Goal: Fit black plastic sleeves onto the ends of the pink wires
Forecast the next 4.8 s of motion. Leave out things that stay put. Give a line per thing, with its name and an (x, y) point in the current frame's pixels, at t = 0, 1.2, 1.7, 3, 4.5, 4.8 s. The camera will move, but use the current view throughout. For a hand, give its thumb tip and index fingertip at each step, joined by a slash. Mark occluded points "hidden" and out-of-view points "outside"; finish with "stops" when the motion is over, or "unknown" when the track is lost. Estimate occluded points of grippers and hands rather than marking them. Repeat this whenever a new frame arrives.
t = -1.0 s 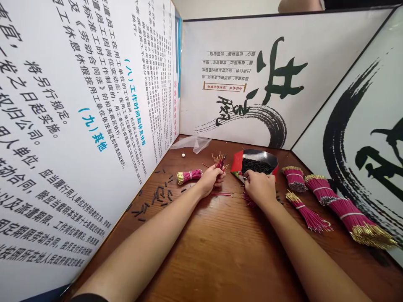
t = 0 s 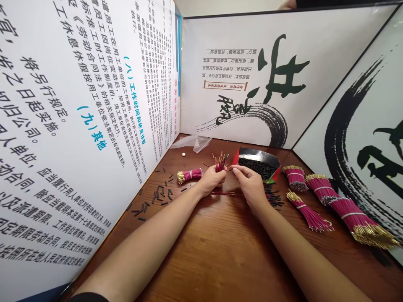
left hand: (229, 175)/(225, 170) (234, 173)/(226, 174) (233, 173)/(225, 174) (230, 169)/(223, 170) (218, 166)/(214, 169) (222, 168)/(218, 167)
right hand: (233, 168)/(230, 167) (229, 171)/(227, 174) (229, 171)/(228, 175) (232, 171)/(230, 168) (244, 176)/(244, 176) (244, 173)/(242, 174)

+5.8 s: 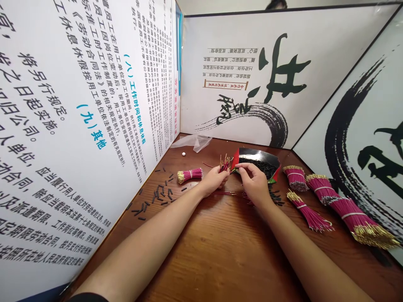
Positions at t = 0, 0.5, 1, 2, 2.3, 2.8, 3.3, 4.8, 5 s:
left hand: (233, 173)/(225, 174) (234, 173)/(228, 174) (235, 173)/(229, 175) (234, 171)/(229, 171) (234, 171)/(229, 171) (234, 172)/(236, 171) (234, 171)/(233, 169) (227, 173)/(224, 173) (227, 173)/(223, 173)
right hand: (240, 167)/(235, 167) (240, 167)/(236, 168) (239, 168)/(236, 168) (230, 171)/(236, 167) (230, 171)/(236, 167) (232, 170)/(237, 167) (231, 171)/(234, 168) (245, 177)/(243, 179) (245, 177)/(244, 180)

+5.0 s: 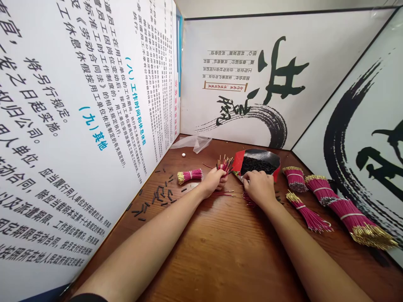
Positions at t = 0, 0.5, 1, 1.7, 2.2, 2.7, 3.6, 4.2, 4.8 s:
left hand: (226, 174)/(223, 174) (229, 177)/(226, 173) (229, 177)/(226, 174) (229, 175)/(225, 175) (233, 169)/(232, 175) (233, 172)/(233, 179) (234, 172)/(234, 179) (232, 170)/(233, 176) (232, 169)/(231, 175)
right hand: (245, 178)/(244, 181) (244, 167)/(240, 167) (240, 166)/(245, 167) (237, 169)/(236, 165) (241, 167)/(247, 166) (243, 166)/(244, 162) (240, 167)/(240, 162) stops

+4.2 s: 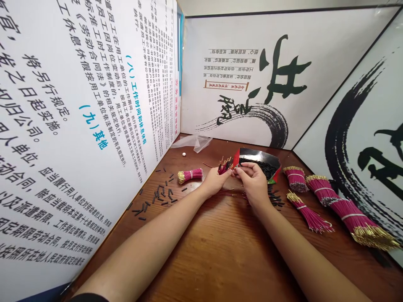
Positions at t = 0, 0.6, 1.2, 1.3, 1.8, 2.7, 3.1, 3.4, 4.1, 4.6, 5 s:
left hand: (233, 170)/(234, 176) (233, 169)/(232, 175) (226, 168)/(232, 174) (226, 168)/(227, 172) stops
right hand: (236, 167)/(242, 165) (239, 166)/(242, 163) (248, 178)/(243, 178) (249, 178)/(244, 179) (250, 177)/(244, 176) (237, 169)/(239, 166) (241, 166)/(243, 164) (241, 167)/(243, 165) (240, 167)/(242, 164) (235, 169)/(239, 165) (233, 169)/(238, 167)

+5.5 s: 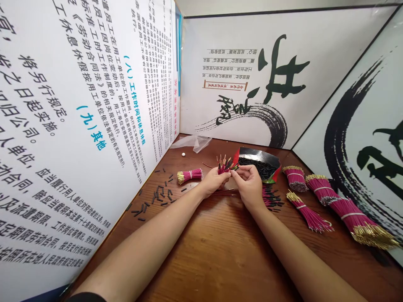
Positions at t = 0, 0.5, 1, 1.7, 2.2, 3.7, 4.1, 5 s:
left hand: (235, 173)/(227, 175) (231, 171)/(225, 173) (223, 169)/(220, 172) (224, 169)/(221, 173) (225, 171)/(219, 173) (228, 172)/(222, 176) (232, 172)/(224, 173) (236, 174)/(226, 175)
right hand: (231, 170)/(239, 169) (241, 166)/(243, 164) (248, 176)/(244, 178) (247, 177)/(244, 179) (248, 178)/(245, 180) (248, 178)/(246, 181) (246, 169)/(244, 168) (244, 165)/(245, 165)

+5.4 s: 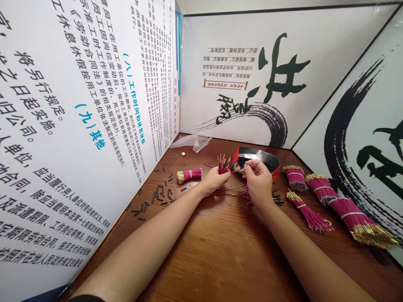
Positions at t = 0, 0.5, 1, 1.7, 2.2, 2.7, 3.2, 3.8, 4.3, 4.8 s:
right hand: (244, 164)/(246, 164) (244, 164)/(246, 164) (244, 164)/(246, 165) (244, 166)/(246, 166) (243, 167)/(244, 167) (238, 169)/(240, 168) (238, 169)/(241, 167) (249, 168)/(245, 167) (248, 176)/(244, 177) (250, 177)/(248, 179)

